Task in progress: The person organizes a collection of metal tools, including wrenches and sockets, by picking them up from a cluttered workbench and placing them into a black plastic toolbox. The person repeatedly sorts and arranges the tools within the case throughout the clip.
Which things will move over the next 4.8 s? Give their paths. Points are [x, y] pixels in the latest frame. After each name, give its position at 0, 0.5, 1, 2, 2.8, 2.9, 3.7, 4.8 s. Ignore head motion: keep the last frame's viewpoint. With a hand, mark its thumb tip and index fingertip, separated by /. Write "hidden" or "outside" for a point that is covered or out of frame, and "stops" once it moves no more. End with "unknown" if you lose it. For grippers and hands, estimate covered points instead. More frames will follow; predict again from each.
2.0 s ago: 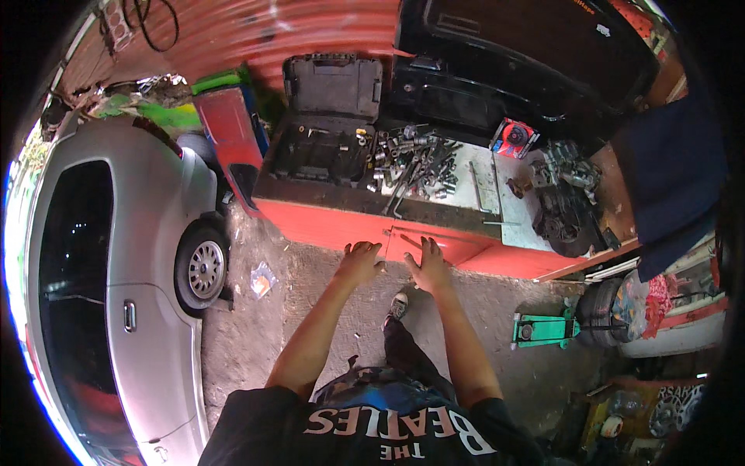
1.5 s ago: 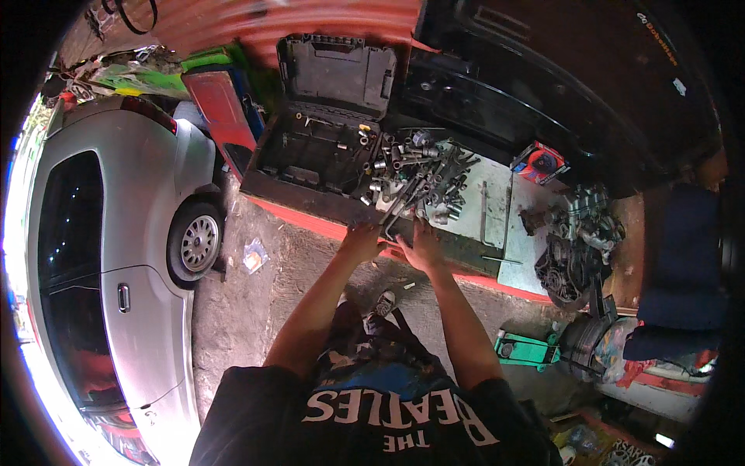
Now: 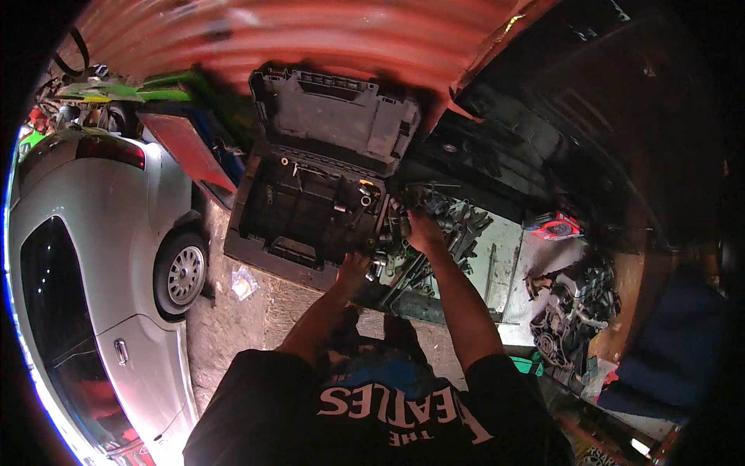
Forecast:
short steel socket: hidden hidden [408, 213] [394, 233] hidden hidden hidden [272, 161]
left hand: [365, 273]/[368, 263] [367, 273]/[371, 261] [363, 279]/[366, 272] [397, 240]/[393, 225] [277, 173]/[270, 176] [277, 172]/[270, 176] [273, 166]/[270, 163] [339, 197]/[333, 176]
right hand: [410, 230]/[410, 210] [393, 216]/[392, 197] [406, 220]/[411, 208] [415, 234]/[404, 239] [426, 267]/[417, 266] [427, 270]/[419, 269] [431, 296]/[426, 296] [416, 298]/[413, 288]

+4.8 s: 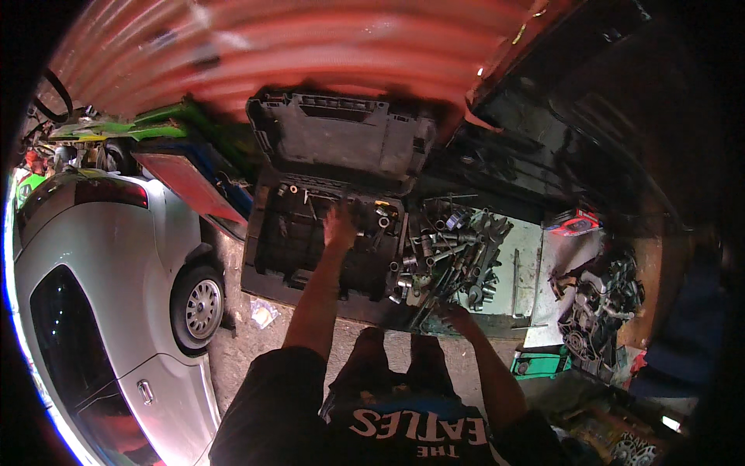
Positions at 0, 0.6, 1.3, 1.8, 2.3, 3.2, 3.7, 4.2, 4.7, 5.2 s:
short steel socket: hidden hidden hidden hidden [447, 235] [427, 243] hidden hidden hidden hidden
left hand: [359, 220]/[350, 199] [409, 252]/[407, 235] [413, 264]/[404, 236] [413, 263]/[403, 238] [411, 256]/[403, 235] [439, 242]/[434, 233] [409, 250]/[399, 248] [359, 238]/[352, 225] [309, 201]/[303, 199] [290, 194]/[289, 194]
right hand: [446, 315]/[442, 306] [453, 255]/[456, 248] [449, 235]/[442, 218] [446, 235]/[445, 219] [436, 240]/[441, 226] [450, 238]/[451, 239] [467, 263]/[467, 260] [478, 254]/[478, 250] [473, 254]/[472, 248] [480, 252]/[476, 250]

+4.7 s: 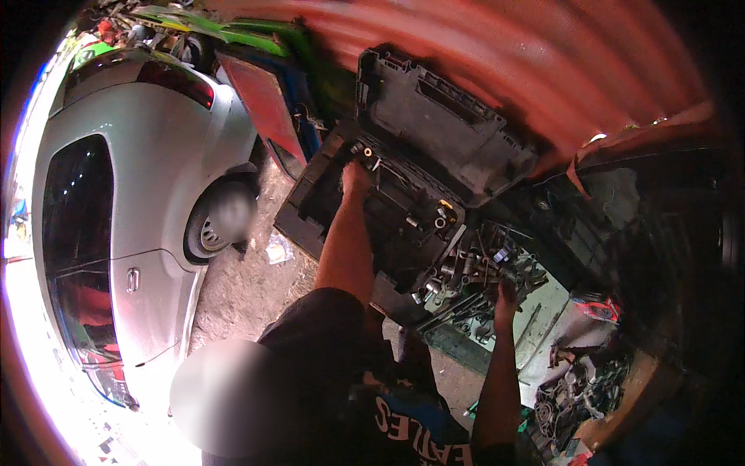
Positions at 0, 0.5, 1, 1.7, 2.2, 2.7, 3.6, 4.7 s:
left hand: [370, 167]/[365, 162] [354, 153]/[352, 152] [353, 159]/[346, 155] [379, 171]/[383, 160] [385, 174]/[391, 164] [403, 200]/[409, 193] [464, 254]/[469, 241] [449, 234]/[443, 219]
right hand: [501, 285]/[502, 279] [509, 287]/[506, 283] [510, 305]/[504, 301] [502, 305]/[498, 301] [510, 308]/[502, 307] [512, 307]/[507, 304] [537, 301]/[531, 297] [543, 296]/[537, 294]

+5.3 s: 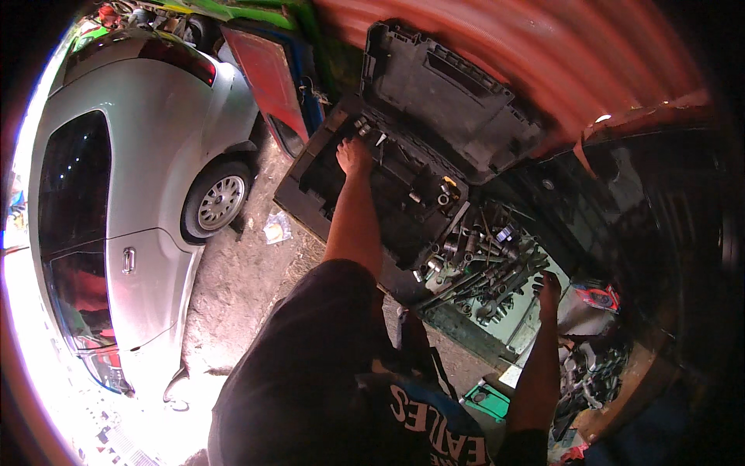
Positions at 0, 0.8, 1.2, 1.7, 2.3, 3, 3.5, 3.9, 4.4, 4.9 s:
long chrome socket: hidden hidden hidden hidden hidden hidden [503, 234] [471, 204] [421, 168] [399, 148]
left hand: [361, 146]/[356, 142] [369, 146]/[367, 141] [430, 181]/[433, 170] [476, 234]/[483, 220] [469, 243]/[477, 222] [498, 243]/[493, 224] [482, 224]/[479, 214] [448, 249]/[452, 237] [445, 257]/[449, 241] [433, 268]/[439, 252]
right hand: [545, 273]/[540, 270] [551, 261]/[545, 260] [548, 259]/[541, 259] [550, 253]/[546, 252] [541, 240]/[537, 239] [511, 240]/[509, 234] [492, 234]/[492, 227] [472, 211]/[481, 199] [416, 170]/[424, 162] [400, 154]/[404, 149]

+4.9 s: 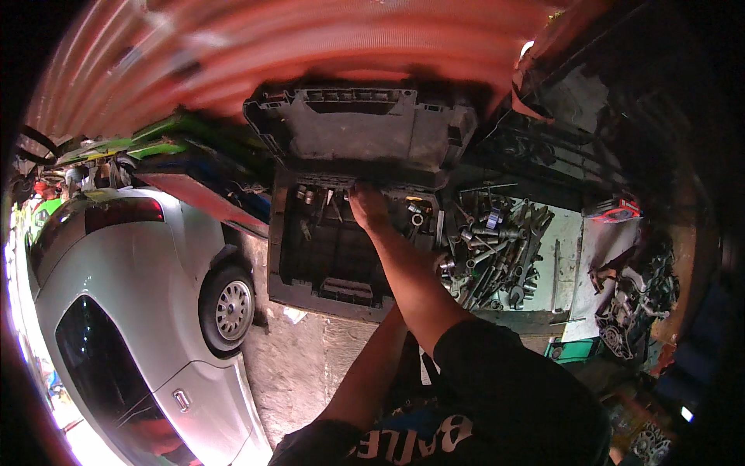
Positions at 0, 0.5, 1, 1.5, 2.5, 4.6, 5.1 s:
long chrome socket: [348, 195] [351, 199] [360, 213] stops
wide chrome socket: hidden hidden hidden hidden hidden [405, 217] [386, 202]
left hand: [442, 286]/[441, 268] [438, 283]/[437, 266] [435, 266]/[436, 250] [428, 257]/[434, 241] [402, 272]/[392, 266] [384, 297]/[394, 290] [385, 294]/[391, 290]
right hand: [355, 197]/[355, 190] [352, 204]/[352, 193] [426, 209]/[429, 202] [485, 254]/[488, 245] [476, 265]/[483, 251] [405, 217]/[408, 209] [395, 207]/[396, 196]

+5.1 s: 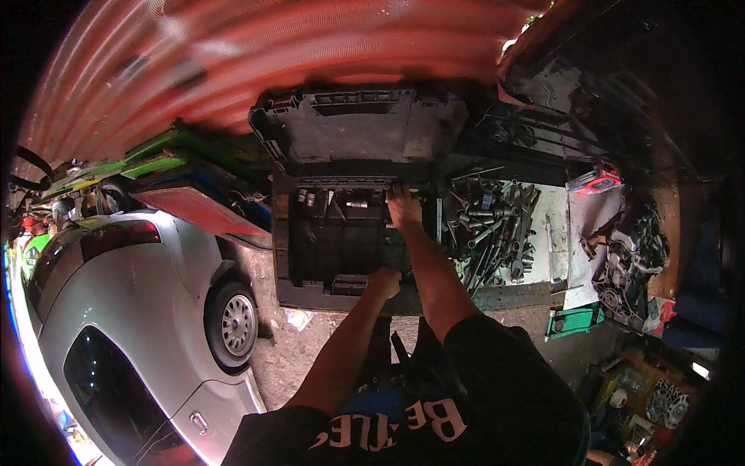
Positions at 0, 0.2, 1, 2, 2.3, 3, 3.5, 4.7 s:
wide chrome socket: [390, 195] [391, 194] [411, 208] stops
left hand: [392, 286]/[397, 282] [394, 287]/[396, 284] [394, 284]/[396, 279] [420, 239]/[418, 232] [407, 243]/[405, 237] [396, 239]/[390, 233] [401, 242]/[405, 234] [395, 246]/[395, 241]
right hand: [392, 201]/[392, 192] [392, 201]/[392, 190] [410, 225]/[408, 208] [486, 275]/[488, 270] [473, 279]/[473, 274] [466, 260]/[464, 252] [470, 247]/[469, 242] [470, 212]/[479, 183]

